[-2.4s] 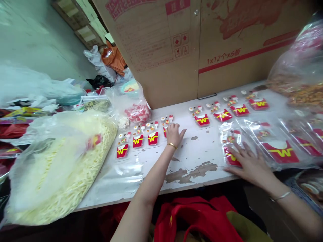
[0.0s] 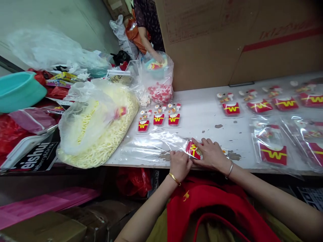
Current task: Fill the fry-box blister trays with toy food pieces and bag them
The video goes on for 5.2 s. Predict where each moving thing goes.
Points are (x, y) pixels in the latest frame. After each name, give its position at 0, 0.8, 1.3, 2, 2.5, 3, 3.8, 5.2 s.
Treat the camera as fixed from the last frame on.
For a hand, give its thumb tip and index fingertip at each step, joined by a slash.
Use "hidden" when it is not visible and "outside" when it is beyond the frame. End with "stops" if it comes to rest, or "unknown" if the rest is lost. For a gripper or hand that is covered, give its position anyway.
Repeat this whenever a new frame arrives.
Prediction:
fry-box blister tray: (202, 152) (201, 154) (199, 151) (206, 154) (286, 147) (279, 147) stops
fry-box blister tray: (174, 115) (174, 115) (174, 115) (174, 115) (174, 113) (199, 141) (191, 154) (199, 147)
clear plastic bag: (159, 148) (170, 174) (179, 165) (206, 163) (285, 149) (279, 149) stops
clear plastic bag: hidden hidden hidden hidden hidden (140, 150) (141, 149) (155, 146)
left hand: (189, 159)/(189, 162) (197, 149)/(196, 149) (191, 155)/(190, 155) (208, 121)/(204, 125) (188, 121)/(182, 118) (201, 165)/(196, 159) (166, 147)/(165, 150) (189, 154)/(188, 157)
right hand: (194, 157)/(193, 139) (217, 152)/(220, 140) (213, 149)/(215, 139) (215, 137)/(218, 130) (283, 127)/(286, 122) (205, 162)/(194, 139) (191, 167)/(181, 145) (194, 155)/(191, 136)

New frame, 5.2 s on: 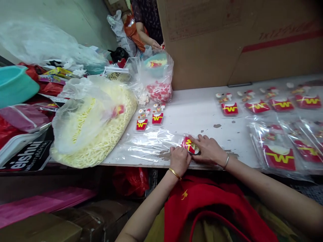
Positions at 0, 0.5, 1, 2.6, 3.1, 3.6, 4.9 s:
fry-box blister tray: (198, 147) (209, 142) (203, 151) hidden hidden hidden hidden
clear plastic bag: (154, 146) (177, 146) (201, 154) hidden hidden hidden hidden
stack of bagged fry-box trays: (306, 145) (306, 145) (306, 145) outside outside hidden outside
left hand: (188, 154)/(187, 157) (192, 146)/(192, 140) (226, 138)/(222, 138) outside outside unknown
right hand: (192, 154)/(190, 136) (216, 149)/(231, 138) (217, 146)/(219, 141) unknown

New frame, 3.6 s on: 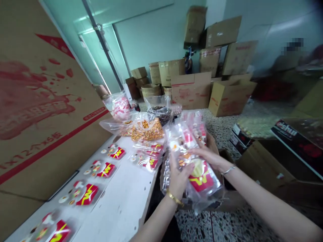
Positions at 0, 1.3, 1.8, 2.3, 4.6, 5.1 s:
fry-box blister tray: (115, 152) (115, 152) (115, 152) (115, 152) (136, 195) outside
stack of bagged fry-box trays: (193, 165) (203, 144) (200, 143) (200, 143) hidden hidden
stack of bagged fry-box trays: (147, 155) (147, 155) (149, 158) (150, 148) hidden hidden
left hand: (193, 164)/(176, 149) (209, 152)/(206, 136) (131, 158)/(128, 165) (151, 150)/(137, 143) (142, 215)/(140, 217) unknown
right hand: (189, 150)/(191, 134) (207, 146)/(212, 135) (146, 144)/(149, 144) (151, 146)/(151, 140) unknown

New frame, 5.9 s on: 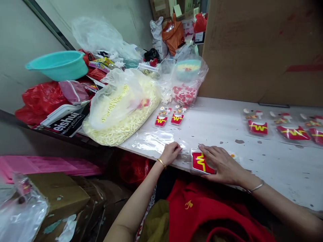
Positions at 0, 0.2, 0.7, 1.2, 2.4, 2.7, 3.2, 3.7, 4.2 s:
fry-box blister tray: (213, 163) (215, 165) (219, 166) (216, 164) (236, 158) (226, 159) (249, 168) outside hidden
fry-box blister tray: (256, 124) (256, 124) (256, 124) (256, 124) (256, 124) (256, 124) (256, 124) (252, 126) (225, 154)
clear plastic bag: (159, 144) (161, 145) (168, 145) (172, 143) (208, 152) (223, 160) (256, 170) outside hidden
clear plastic bag: hidden hidden hidden hidden (159, 137) (159, 137) (159, 137) (159, 137) (155, 142)
left hand: (180, 148)/(178, 151) (187, 150)/(185, 153) (196, 155)/(193, 153) (191, 157)/(192, 155) (217, 156)/(217, 154) (242, 155)/(237, 153) (256, 135)/(250, 138) (260, 142)/(258, 139) (185, 141)/(182, 139)
right hand: (207, 173)/(201, 148) (208, 177)/(199, 150) (211, 177)/(202, 153) (206, 173)/(202, 151) (251, 164)/(255, 159) (252, 157)/(242, 152) (262, 150)/(268, 145) outside (227, 172)/(217, 145)

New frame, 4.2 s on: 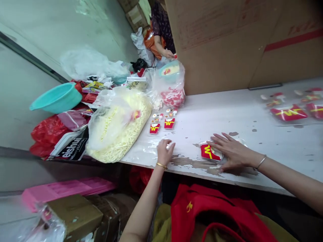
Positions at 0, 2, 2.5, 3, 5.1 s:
fry-box blister tray: (220, 151) hidden hidden (207, 158) hidden
clear plastic bag: (150, 152) hidden hidden (189, 164) hidden

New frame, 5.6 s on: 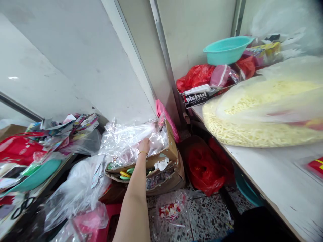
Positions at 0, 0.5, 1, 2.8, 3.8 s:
clear plastic bag: (136, 141) (242, 154) outside outside outside
left hand: (150, 142)/(151, 142) (248, 131)/(245, 134) outside outside outside

